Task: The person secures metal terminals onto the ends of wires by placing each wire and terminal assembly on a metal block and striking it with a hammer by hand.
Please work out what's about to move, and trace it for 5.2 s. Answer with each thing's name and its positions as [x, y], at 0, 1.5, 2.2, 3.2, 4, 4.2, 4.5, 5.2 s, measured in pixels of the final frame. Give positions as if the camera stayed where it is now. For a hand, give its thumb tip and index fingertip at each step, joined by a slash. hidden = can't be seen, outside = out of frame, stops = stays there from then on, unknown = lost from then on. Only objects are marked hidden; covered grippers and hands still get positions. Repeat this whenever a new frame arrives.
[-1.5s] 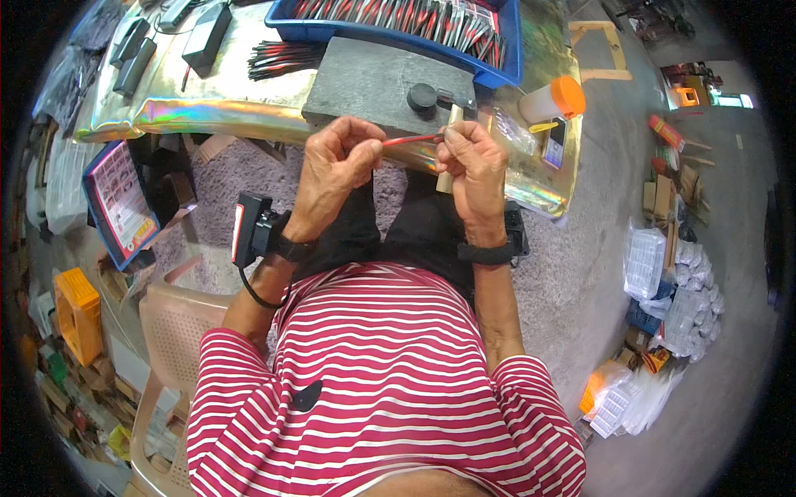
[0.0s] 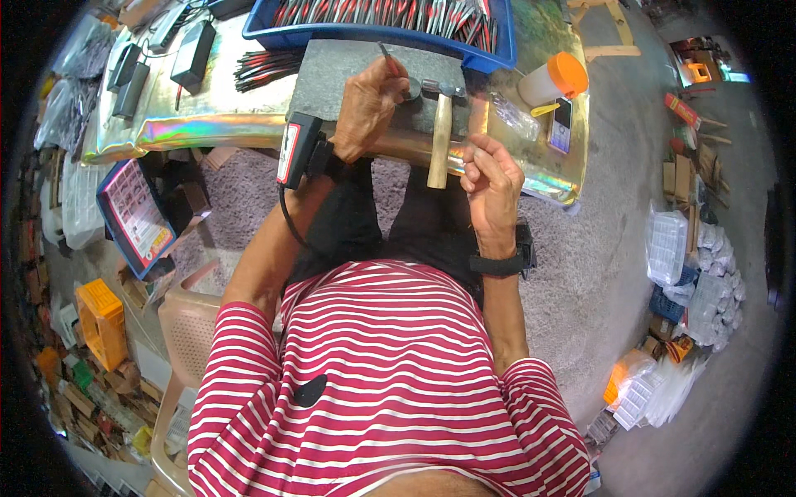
wooden-handled hammer: [442, 129] [508, 53] [473, 95] [444, 127] stops
red and black wire piece: [392, 65] [424, 74] [430, 70] outside hidden hidden hidden hidden
left hand: [406, 79]/[404, 78] [410, 91]/[414, 82] [418, 89]/[421, 78] [353, 0]/outside [341, 10]/outside [313, 22]/[306, 1] [244, 101]/[239, 88] [260, 88]/[257, 79]
right hand: [481, 150]/[475, 137] [521, 107]/[522, 101] [490, 128]/[504, 124] [444, 141]/[434, 159] [499, 114]/[500, 111] [502, 114]/[503, 112] [500, 109]/[503, 108] [507, 111]/[513, 121]

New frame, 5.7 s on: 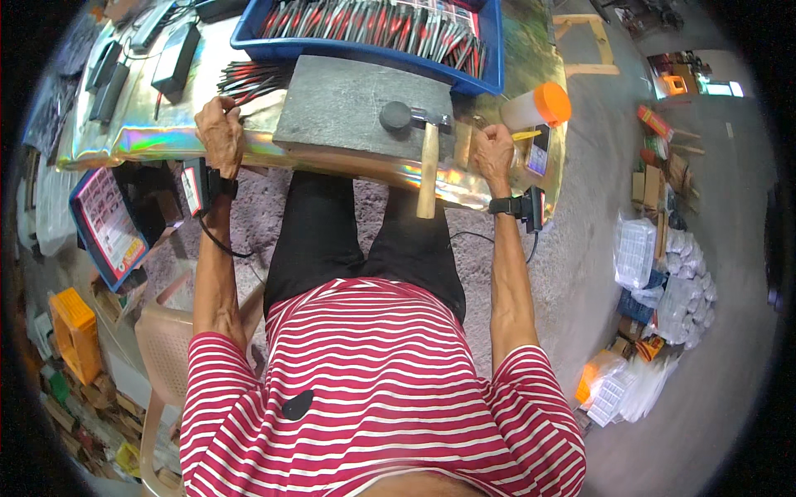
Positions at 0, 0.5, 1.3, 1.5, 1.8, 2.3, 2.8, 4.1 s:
red and black wire piece: [252, 97] [292, 93] [393, 142] [390, 145] [383, 148] [372, 149] [367, 147] [366, 107]
left hand: [234, 108]/[231, 103] [275, 100]/[278, 93] [374, 144]/[374, 131] [367, 149]/[369, 136] [355, 153]/[357, 141] [343, 155]/[343, 144] [330, 153]/[330, 146] [389, 126]/[390, 123]
right hand: [481, 131]/[483, 134] [483, 132]/[488, 135] [484, 137]/[469, 142] [464, 143]/[449, 142] [455, 144]/[441, 138] [443, 143]/[430, 135] [428, 150]/[415, 148] [394, 152]/[382, 134]

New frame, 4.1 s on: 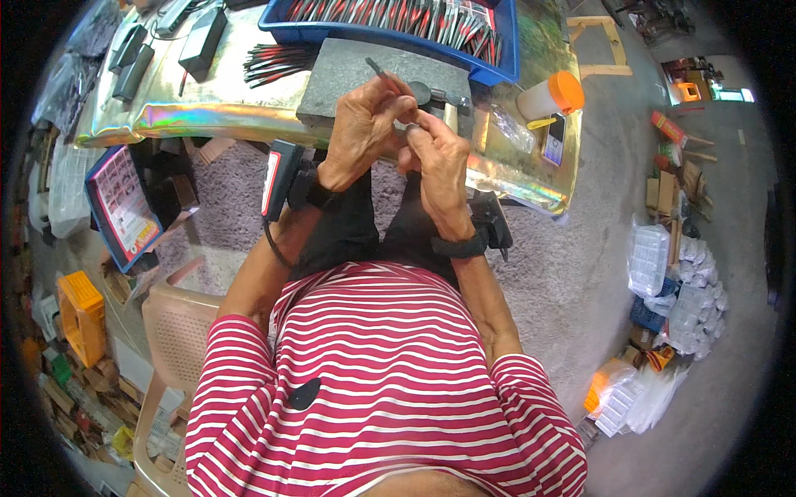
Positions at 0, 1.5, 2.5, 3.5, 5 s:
wooden-handled hammer: [453, 109] [453, 109] [569, 79] [503, 109] [441, 142]
red and black wire piece: [389, 83] [409, 70] [435, 80] [436, 77] [339, 2]
left hand: [411, 101]/[412, 99] [415, 86]/[414, 83] [422, 91]/[425, 87] [420, 97]/[429, 83] [347, 15]/[333, 7]
right hand: [415, 127]/[404, 111] [465, 161]/[453, 170] [560, 127]/[548, 128] [494, 132]/[491, 141] [501, 138]/[494, 139]

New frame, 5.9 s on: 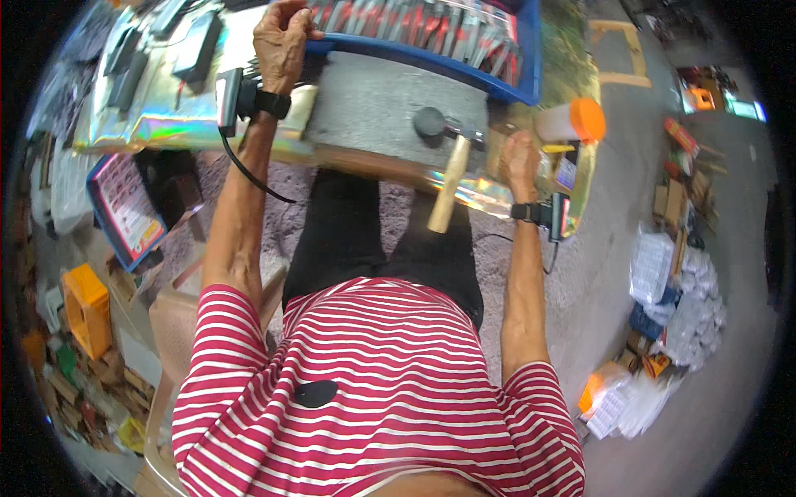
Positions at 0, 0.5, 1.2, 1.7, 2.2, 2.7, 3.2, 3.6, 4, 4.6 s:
red and black wire piece: hidden hidden [283, 93] [284, 86] [276, 91] [345, 105] [425, 121] [412, 122] [414, 120] [411, 132]
left hand: [306, 11]/[305, 1] [263, 102]/[263, 91] [267, 105]/[263, 100] [266, 103]/[261, 101] [275, 111]/[277, 109] [337, 131]/[342, 122] [422, 154]/[420, 143] [412, 151]/[406, 138] [409, 152]/[399, 134] [402, 161]/[401, 147]
right hand: [509, 138]/[513, 142] [513, 134]/[519, 138] [514, 139]/[511, 145] [514, 142]/[513, 136] [516, 140]/[513, 134] [502, 132]/[496, 123] [444, 138]/[443, 125] [432, 145]/[434, 138] [423, 148]/[424, 143] [437, 144]/[433, 149]

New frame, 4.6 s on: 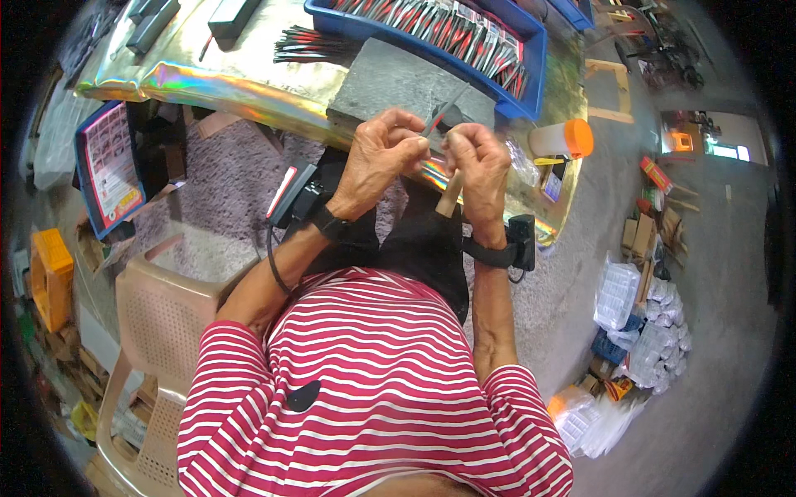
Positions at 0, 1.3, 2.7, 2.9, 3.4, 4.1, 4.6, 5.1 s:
wooden-handled hammer: [451, 190] [451, 190] [451, 190] [451, 190] [451, 190] [451, 190] [475, 165] [541, 138]
red and black wire piece: [437, 118] [383, 117] [414, 100] [432, 96] [442, 86] [442, 86] [461, 99] [464, 105]
left hand: [426, 141]/[424, 131] [392, 121]/[406, 121] [438, 118]/[439, 117] [448, 113]/[449, 110] [450, 104]/[450, 104] [451, 103]/[449, 102] [447, 113]/[455, 107] [448, 113]/[456, 109]
right hand: [457, 132]/[451, 137] [433, 137]/[430, 141] [454, 137]/[445, 139] [458, 137]/[450, 126] [482, 163]/[475, 151] [464, 175]/[453, 177] [457, 170]/[440, 168] [524, 161]/[512, 163]

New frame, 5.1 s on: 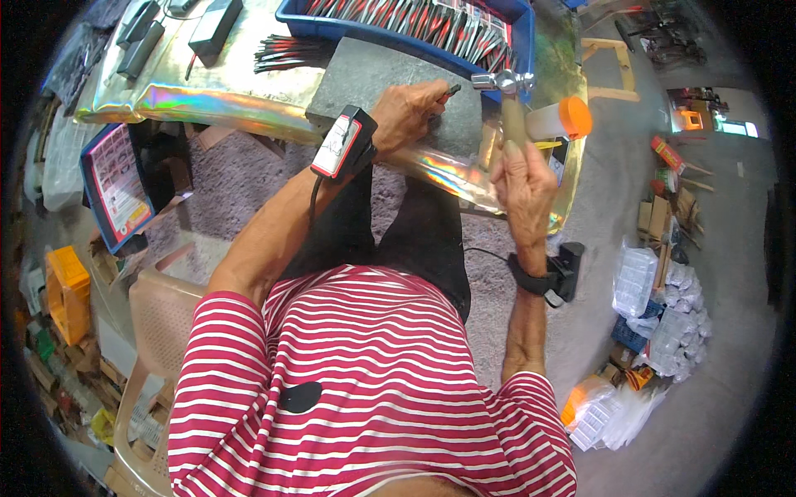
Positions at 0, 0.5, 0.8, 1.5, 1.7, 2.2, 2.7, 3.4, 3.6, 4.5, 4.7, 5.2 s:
wooden-handled hammer: [512, 118] [502, 127] [627, 136] [460, 144] [456, 151] stops
red and black wire piece: [446, 94] [448, 99] [456, 99] [435, 74] [407, 11] outside [361, 3] hidden hidden hidden hidden hidden
left hand: [430, 104]/[437, 100] [432, 108]/[443, 100] [441, 108]/[447, 99] [434, 86]/[433, 79] [409, 29]/[408, 27] [363, 8]/[351, 1] [361, 14]/[353, 6] [255, 62]/[254, 55] [262, 72]/[263, 65] [272, 81]/[270, 72] stops
right hand: [510, 146]/[499, 149] [514, 155]/[523, 148] [579, 166]/[575, 157] [465, 150]/[449, 159] [454, 155]/[437, 164] [486, 161]/[477, 166] [500, 149]/[496, 151] [500, 143]/[504, 153] [504, 145]/[511, 158] [507, 149]/[508, 150] stops

